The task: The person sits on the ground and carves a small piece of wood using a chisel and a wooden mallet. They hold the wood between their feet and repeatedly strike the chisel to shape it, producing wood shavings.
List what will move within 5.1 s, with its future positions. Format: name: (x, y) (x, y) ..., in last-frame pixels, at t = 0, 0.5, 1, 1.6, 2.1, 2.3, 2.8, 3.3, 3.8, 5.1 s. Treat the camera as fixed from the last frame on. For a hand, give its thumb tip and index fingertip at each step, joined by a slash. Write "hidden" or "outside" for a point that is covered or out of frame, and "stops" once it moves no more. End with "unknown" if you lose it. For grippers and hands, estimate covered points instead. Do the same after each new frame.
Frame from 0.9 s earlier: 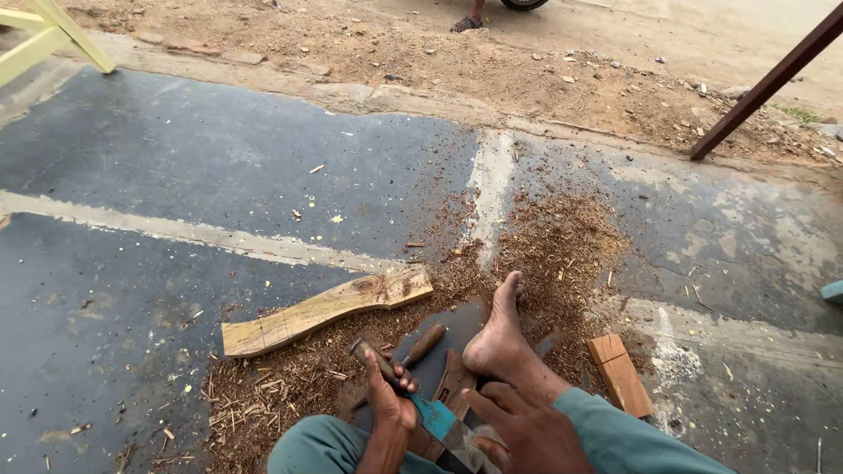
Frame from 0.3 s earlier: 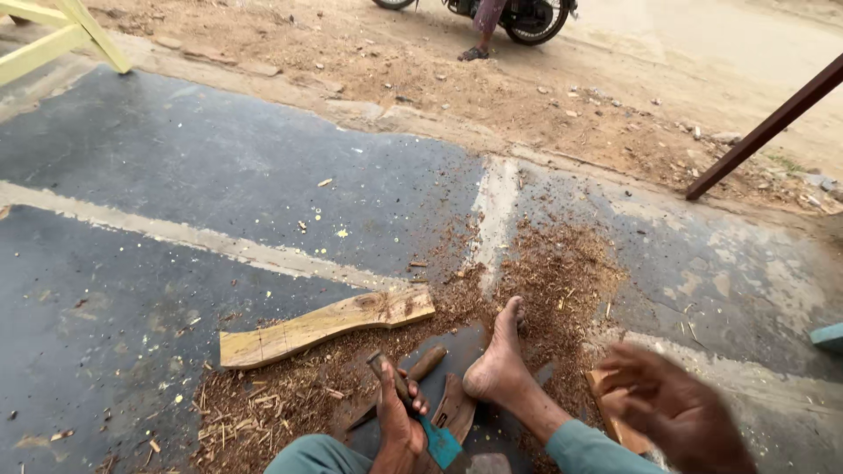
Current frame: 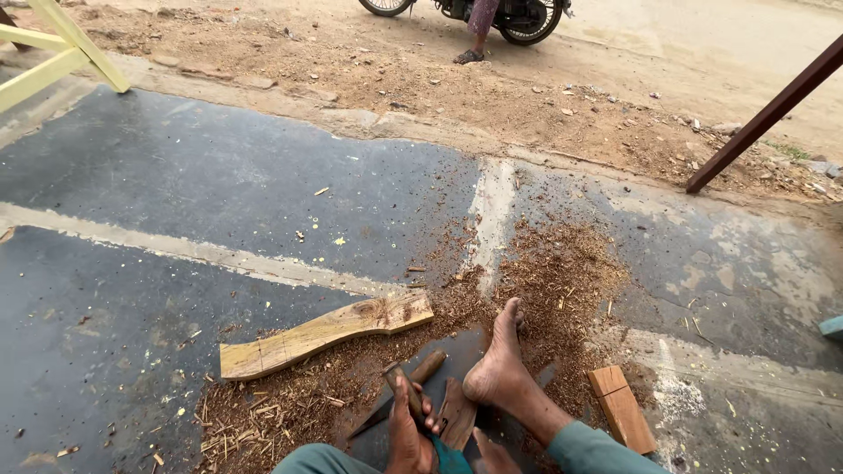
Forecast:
wide chisel with teal blade: (432, 437) (455, 433) (456, 440) (429, 401) (356, 304) (328, 349) (318, 382) stops
narrow dark chisel with wooden handle: (410, 383) (410, 383) (410, 383) (410, 383) (410, 383) (410, 383) (410, 383) (400, 367) (448, 375) (451, 380)
wooden mallet: (494, 464) (494, 464) (494, 464) (494, 464) (494, 464) (494, 464) (494, 464) (526, 469) outside outside
left hand: (396, 377)/(415, 386) (437, 377)/(453, 396) (432, 378)/(457, 392) (405, 373)/(428, 374) (375, 305)/(360, 299) (369, 333)/(354, 335) (389, 384)/(378, 367) (418, 367)/(409, 348) (479, 383)/(467, 373) (483, 381)/(474, 380)
right hand: (500, 311)/(470, 323) (494, 312)/(466, 324) (494, 314)/(467, 325) (497, 318)/(473, 325) (490, 323)/(467, 329) (489, 324)/(467, 328) (488, 326)/(468, 329) (492, 326)/(481, 328) outside outside

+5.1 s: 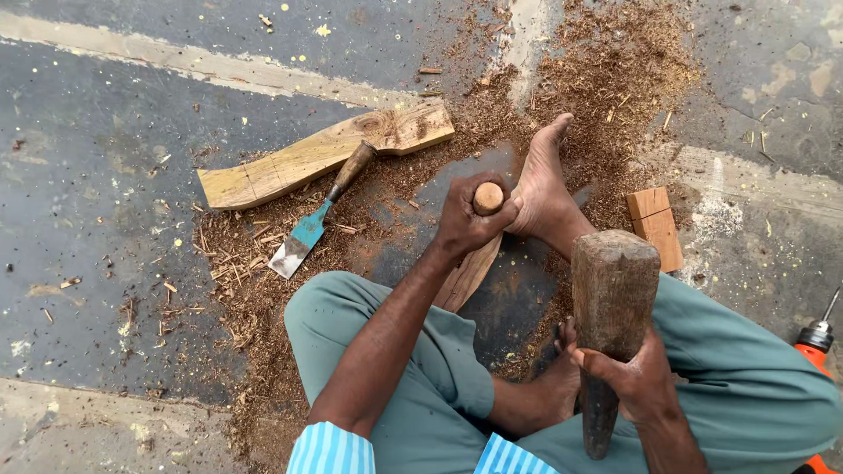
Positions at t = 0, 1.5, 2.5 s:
narrow dark chisel with wooden handle: (486, 205) (517, 192) (541, 177)
wooden mallet: (610, 323) (739, 212) (645, 159)
left hand: (516, 204)/(504, 203) (543, 199)/(534, 192) (564, 188)/(561, 170)
right hand: (577, 352)/(584, 313) (692, 280)/(723, 236) (614, 204)/(661, 112)

